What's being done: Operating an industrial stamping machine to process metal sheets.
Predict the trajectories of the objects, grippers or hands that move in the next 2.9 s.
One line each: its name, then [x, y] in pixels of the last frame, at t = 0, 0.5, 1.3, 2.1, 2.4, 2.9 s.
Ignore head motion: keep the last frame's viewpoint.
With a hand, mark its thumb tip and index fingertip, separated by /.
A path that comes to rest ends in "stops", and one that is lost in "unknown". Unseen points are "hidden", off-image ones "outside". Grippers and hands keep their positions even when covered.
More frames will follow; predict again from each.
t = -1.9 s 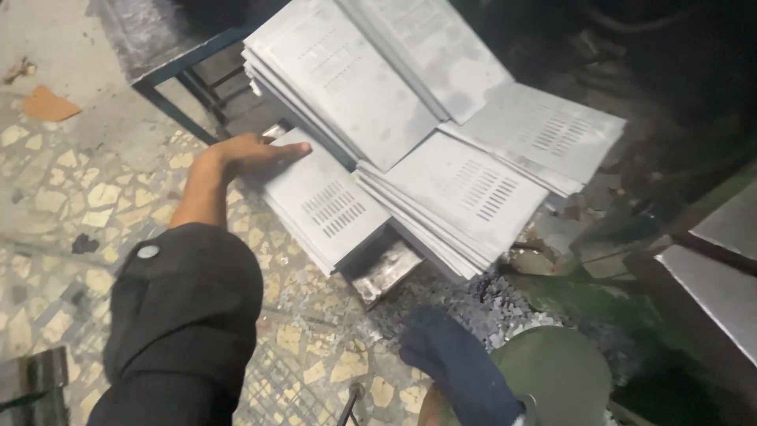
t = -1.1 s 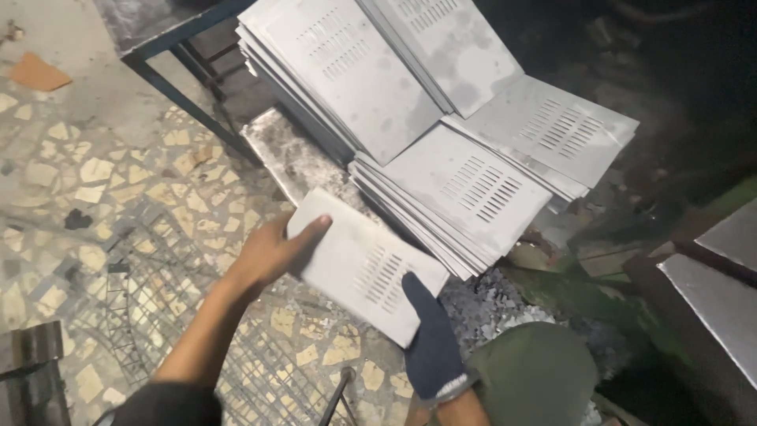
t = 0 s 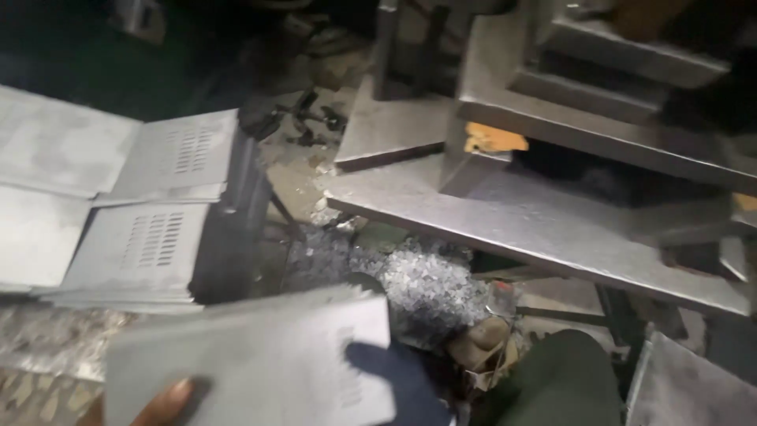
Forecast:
stack of slotted metal sheets: [248, 364] [385, 236] [384, 255] [403, 204] [341, 195] [307, 197]
left hand: [181, 359]/[158, 368] [274, 190]/[264, 212] [285, 215]/[267, 240] [296, 147]/[290, 160] [297, 145]/[305, 153] [301, 144]/[311, 158]
right hand: [371, 373]/[348, 347] [405, 203]/[377, 198] [483, 259]/[418, 238] [473, 233]/[415, 213] [399, 216]/[354, 207] [371, 220]/[348, 203]

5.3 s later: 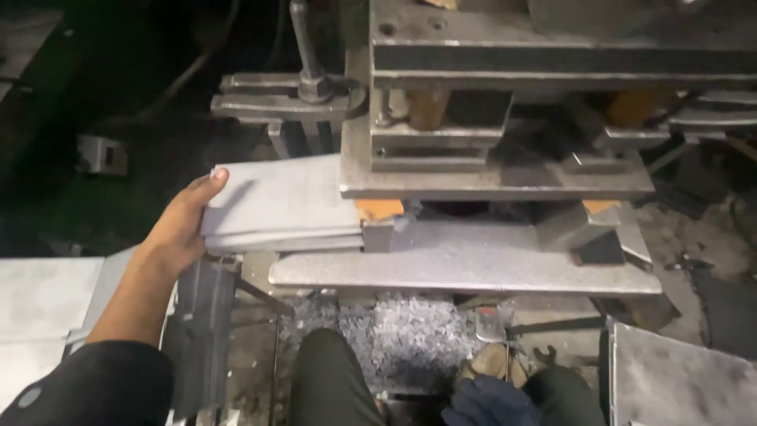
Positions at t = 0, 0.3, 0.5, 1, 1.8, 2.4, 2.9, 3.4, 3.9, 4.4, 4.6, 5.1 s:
stack of slotted metal sheets: [284, 204] [348, 266] stops
slotted metal sheet: hidden [258, 178] [219, 191] [456, 214] hidden hidden hidden hidden [450, 279] [454, 270] stops
slotted metal sheet: hidden hidden hidden hidden hidden hidden hidden hidden [251, 205] [244, 205] [201, 215] [208, 218]
left hand: [221, 173]/[246, 181] [189, 201]/[191, 203] [139, 227]/[153, 227] [365, 235]/[378, 233] [264, 210]/[228, 184] [260, 211]/[226, 185] [257, 211]/[223, 185] [253, 211]/[218, 186] [200, 226]/[185, 224] [182, 224]/[180, 231] [120, 259]/[126, 251] [128, 275]/[144, 271]

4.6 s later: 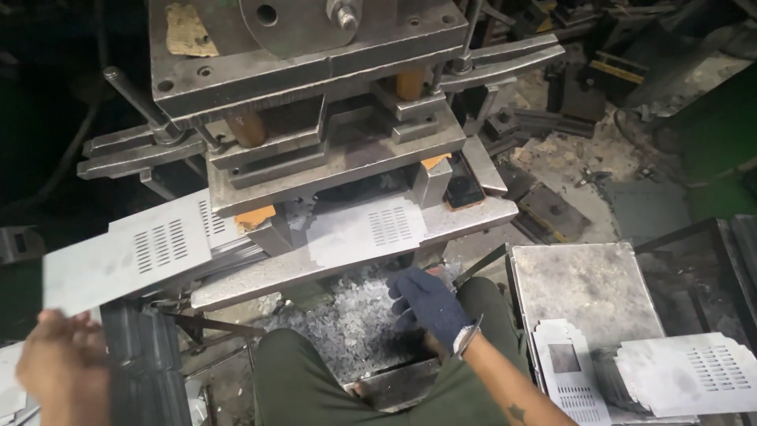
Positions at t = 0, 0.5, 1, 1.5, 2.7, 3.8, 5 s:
slotted metal sheet: [128, 258] [138, 260] [301, 211] hidden hidden [366, 229] [359, 240]
slotted metal sheet: hidden hidden [159, 246] [159, 246] [159, 246] [139, 284] [333, 123]
left hand: [56, 322]/[61, 313] [72, 336]/[89, 327] [212, 267]/[230, 258] [239, 224]/[252, 215] [203, 232]/[168, 216] [142, 298]/[150, 260] [255, 268]/[184, 208]
right hand: [402, 283]/[391, 285] [396, 288]/[388, 293] [358, 281]/[349, 269] [338, 138]/[344, 141] [345, 135]/[352, 139] [388, 236]/[376, 232] [365, 155]/[356, 156]

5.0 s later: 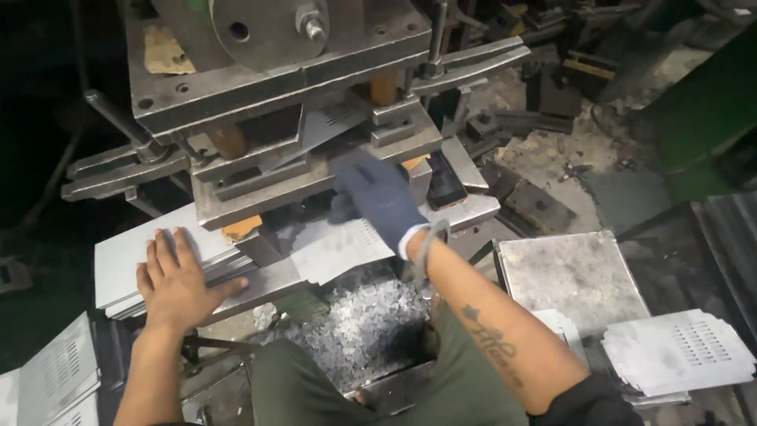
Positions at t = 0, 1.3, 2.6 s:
slotted metal sheet: [310, 136] hidden [333, 238]
left hand: [246, 284]/[172, 230] [246, 284]/[174, 234] [173, 267]/[122, 257]
right hand: [343, 165]/[335, 166] [330, 156]/[330, 149] [381, 265]/[363, 256]

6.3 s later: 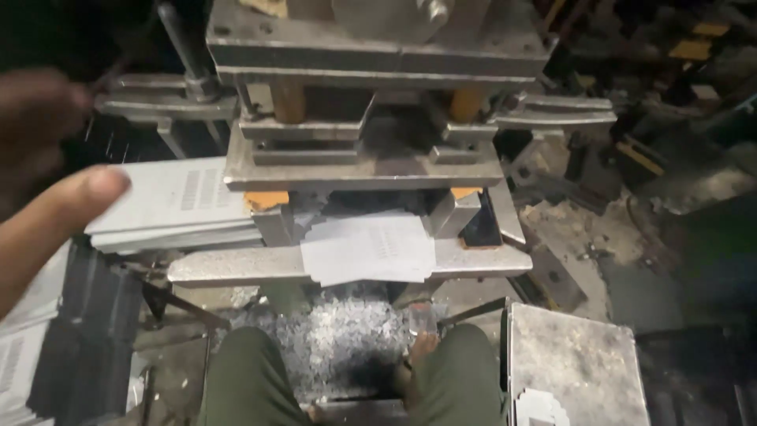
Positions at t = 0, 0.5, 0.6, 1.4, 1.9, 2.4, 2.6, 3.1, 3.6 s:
slotted metal sheet: hidden [158, 206] [141, 209] [351, 186] [382, 162] hidden hidden hidden hidden
right hand: [698, 333]/[657, 241] [426, 344]/[426, 304] [429, 340]/[425, 301] [354, 240]/[361, 223] [381, 198]/[386, 208] [383, 154]/[388, 162] stops

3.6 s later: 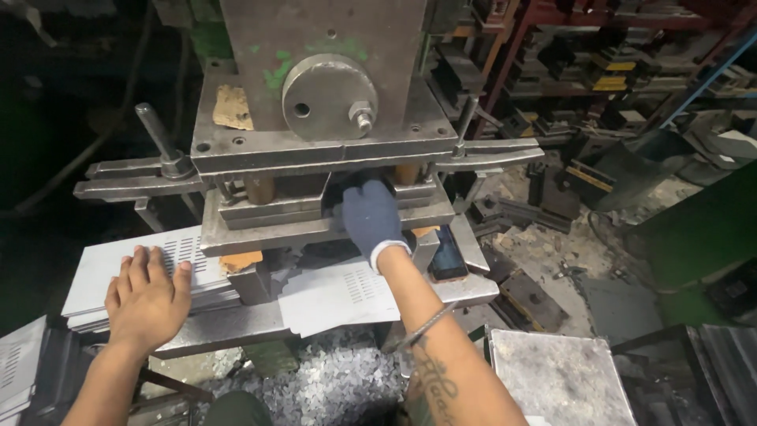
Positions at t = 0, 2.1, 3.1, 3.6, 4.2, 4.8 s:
slotted metal sheet: hidden hidden [143, 273] [142, 279] [133, 283] [66, 331]
right hand: [351, 201]/[354, 201] [352, 346]/[343, 350] [347, 190]/[353, 196] [340, 197]/[345, 198] [346, 194]/[350, 200] [375, 311]/[358, 319]

